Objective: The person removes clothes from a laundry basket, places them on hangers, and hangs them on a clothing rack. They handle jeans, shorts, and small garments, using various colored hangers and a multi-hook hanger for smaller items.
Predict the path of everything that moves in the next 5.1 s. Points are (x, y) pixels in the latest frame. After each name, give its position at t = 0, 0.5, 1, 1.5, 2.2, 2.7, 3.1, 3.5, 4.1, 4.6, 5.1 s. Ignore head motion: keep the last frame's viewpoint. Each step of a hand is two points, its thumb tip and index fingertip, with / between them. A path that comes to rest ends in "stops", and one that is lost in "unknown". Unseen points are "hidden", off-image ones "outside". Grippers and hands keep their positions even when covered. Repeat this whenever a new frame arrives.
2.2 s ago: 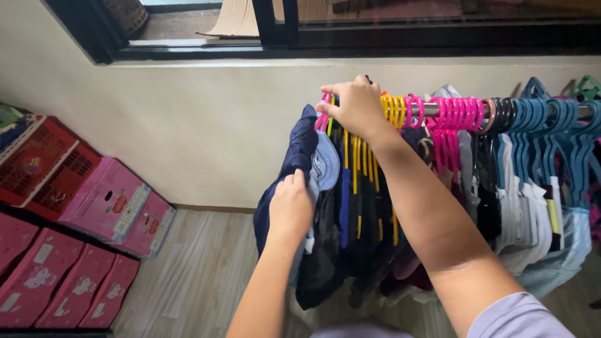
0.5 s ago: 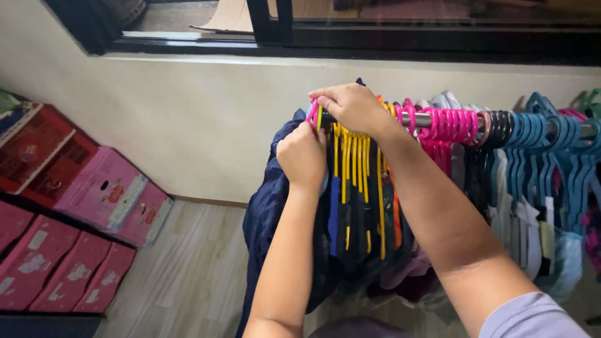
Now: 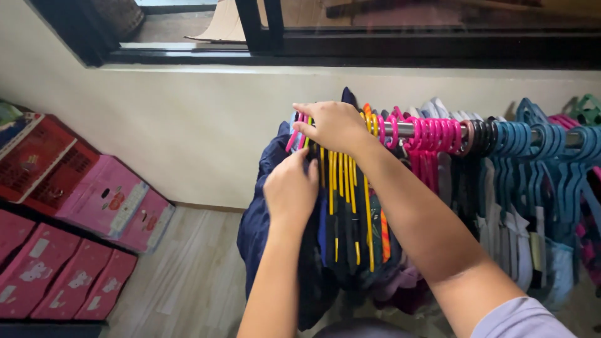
navy jeans on a pink hanger: (258, 207) (260, 191) (283, 194) (288, 184) (288, 184) (235, 218) (284, 209) stops
black garment: hidden hidden hidden outside outside outside outside (252, 337) outside (245, 299) outside
left hand: (315, 163)/(304, 152) (276, 227)/(256, 195) (283, 312)/(260, 283) outside outside outside outside outside outside (225, 330)/(194, 324) outside
right hand: (296, 128)/(295, 105) (326, 167)/(321, 141) outside/(329, 319) (321, 333)/(317, 323) (260, 290)/(262, 285) (215, 267)/(220, 257) outside outside (222, 319)/(222, 318) (259, 298)/(253, 293) outside/(332, 325)

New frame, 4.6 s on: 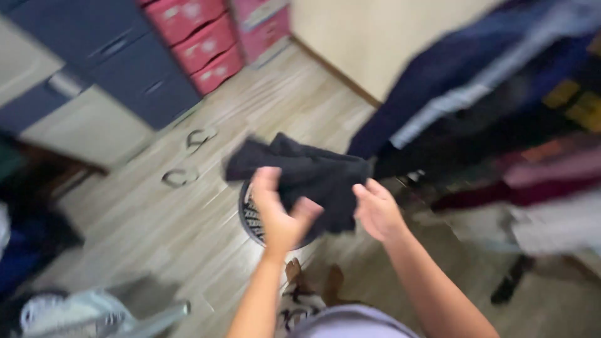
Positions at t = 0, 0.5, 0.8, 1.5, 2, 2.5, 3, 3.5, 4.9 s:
black garment: (310, 183) (371, 272) (375, 291) outside outside outside (541, 330) (548, 326) (530, 318)
left hand: (312, 203)/(277, 175) (402, 277)/(394, 265) (450, 272)/(444, 267) (550, 315)/(555, 302) (576, 308)/(584, 305) outside outside (564, 260)/(569, 247) (568, 297)/(546, 265)
right hand: (357, 189)/(347, 179) (418, 275)/(448, 269) (417, 326)/(422, 327) outside outside outside outside outside outside

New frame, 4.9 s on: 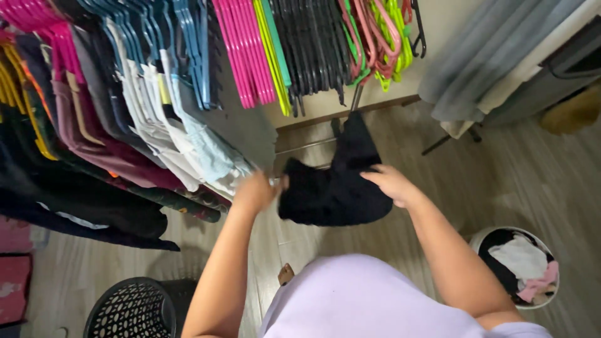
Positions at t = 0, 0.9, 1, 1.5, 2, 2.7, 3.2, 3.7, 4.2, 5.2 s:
black garment: (338, 188) (345, 168) (351, 169) (376, 178) (343, 215) (331, 211) (337, 207) (329, 214) (307, 213) (248, 232)
pink plastic hanger: (232, 54) (231, 14) (234, 28) (281, 188) (317, 198) (336, 175) (332, 177) (327, 186) (326, 198) (253, 189)
left hand: (284, 179)/(265, 171) (248, 72)/(240, 71) (251, 94)/(243, 91) (223, 235)/(216, 239) (252, 217)/(248, 220) (261, 196)/(255, 190) (279, 199)/(270, 183) (261, 203)/(246, 194) (249, 180)/(245, 190) (233, 241)/(224, 230)
right hand: (365, 175)/(361, 174) (368, 153)/(357, 140) (368, 150)/(357, 139) (388, 147)/(392, 142) (375, 202)/(366, 177) (393, 178)/(394, 161) (365, 184)/(368, 168) (438, 172)/(424, 166) (368, 199)/(383, 187) (292, 69)/(285, 59)

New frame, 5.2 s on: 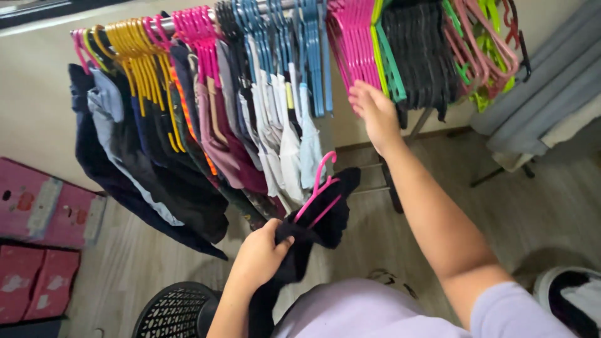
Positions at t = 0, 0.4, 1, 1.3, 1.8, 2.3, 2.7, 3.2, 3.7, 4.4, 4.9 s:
black garment: (305, 235) (300, 223) (297, 213) (294, 215) (295, 213) (295, 211) (295, 210) (284, 212) (291, 174) (298, 139) (318, 98)
pink plastic hanger: (317, 195) (308, 178) (305, 172) (303, 174) (304, 172) (300, 169) (298, 166) (295, 161) (286, 95) (281, 51) (313, 27)
bunch of blue hangers: (316, 61) (316, 61) (304, 56) (312, 44) (309, 43) (321, 41) (308, 65) (333, 120) (376, 75) (349, 86) (233, 124)
left hand: (292, 240)/(284, 229) (285, 217)/(272, 210) (283, 214)/(271, 206) (281, 215)/(271, 204) (282, 214)/(271, 204) (280, 214)/(269, 208) (280, 215)/(268, 208) (275, 201)/(264, 195) (268, 147)/(256, 141) (289, 104)/(276, 100) (316, 202)/(299, 188)
right hand: (366, 96)/(358, 88) (313, 71)/(305, 85) (305, 85)/(301, 91) (317, 72)/(310, 85) (317, 72)/(313, 82) (331, 75)/(327, 79) (324, 118)/(325, 97) (380, 195)/(351, 184) (367, 167)/(356, 134) (346, 182)/(340, 150) (309, 210)/(302, 168)

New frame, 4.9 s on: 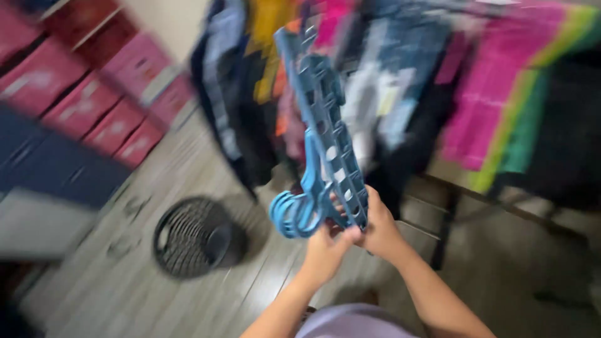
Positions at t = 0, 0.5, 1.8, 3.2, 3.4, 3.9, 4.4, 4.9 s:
bunch of blue hangers: (324, 150) (63, 327) outside outside outside hidden hidden hidden
left hand: (354, 231)/(345, 206) (231, 270)/(218, 260) outside outside outside (213, 303)/(212, 303) (339, 279)/(338, 273) (489, 275)/(481, 267)
right hand: (343, 230)/(358, 187) (249, 303)/(231, 240) outside (181, 323)/(187, 305) (203, 314)/(212, 303) (278, 298)/(286, 294) (410, 315)/(408, 315) outside

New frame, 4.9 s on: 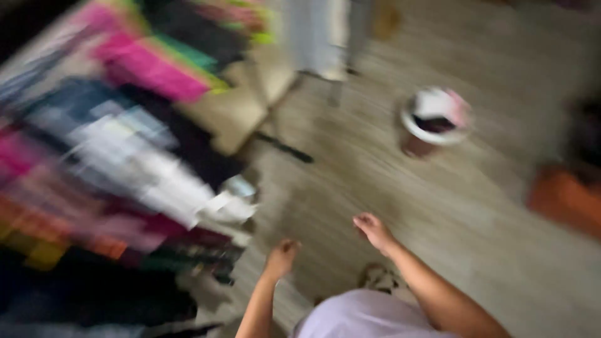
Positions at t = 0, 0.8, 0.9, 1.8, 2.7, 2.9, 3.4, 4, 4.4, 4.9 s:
brown bucket with white rim: (434, 120) (434, 120) (434, 120) (434, 120) (410, 140) (401, 140) (383, 137) stops
small white cloth: (432, 103) (432, 103) (432, 103) (432, 103) (432, 103) (432, 103) (432, 103) (379, 126) stops
small pink garment: (456, 108) (456, 108) (456, 108) (456, 108) (456, 108) (456, 108) (456, 108) (403, 132) (408, 114) (415, 81)
left hand: (298, 245)/(293, 243) (377, 153)/(372, 158) (383, 148)/(379, 154) (427, 142)/(420, 149) (406, 161)/(401, 169) (393, 158)/(387, 166) (395, 130)/(380, 132) (382, 143)/(381, 143) (398, 138)/(389, 141) (424, 103)/(420, 106)
right hand: (357, 219)/(355, 221) (454, 154)/(451, 157) (461, 145)/(459, 149) (463, 107)/(459, 111) (426, 119)/(424, 125) (421, 121)/(419, 129) (408, 121)/(405, 128) (411, 131)/(405, 131) (421, 110)/(416, 112) (425, 71)/(424, 74)

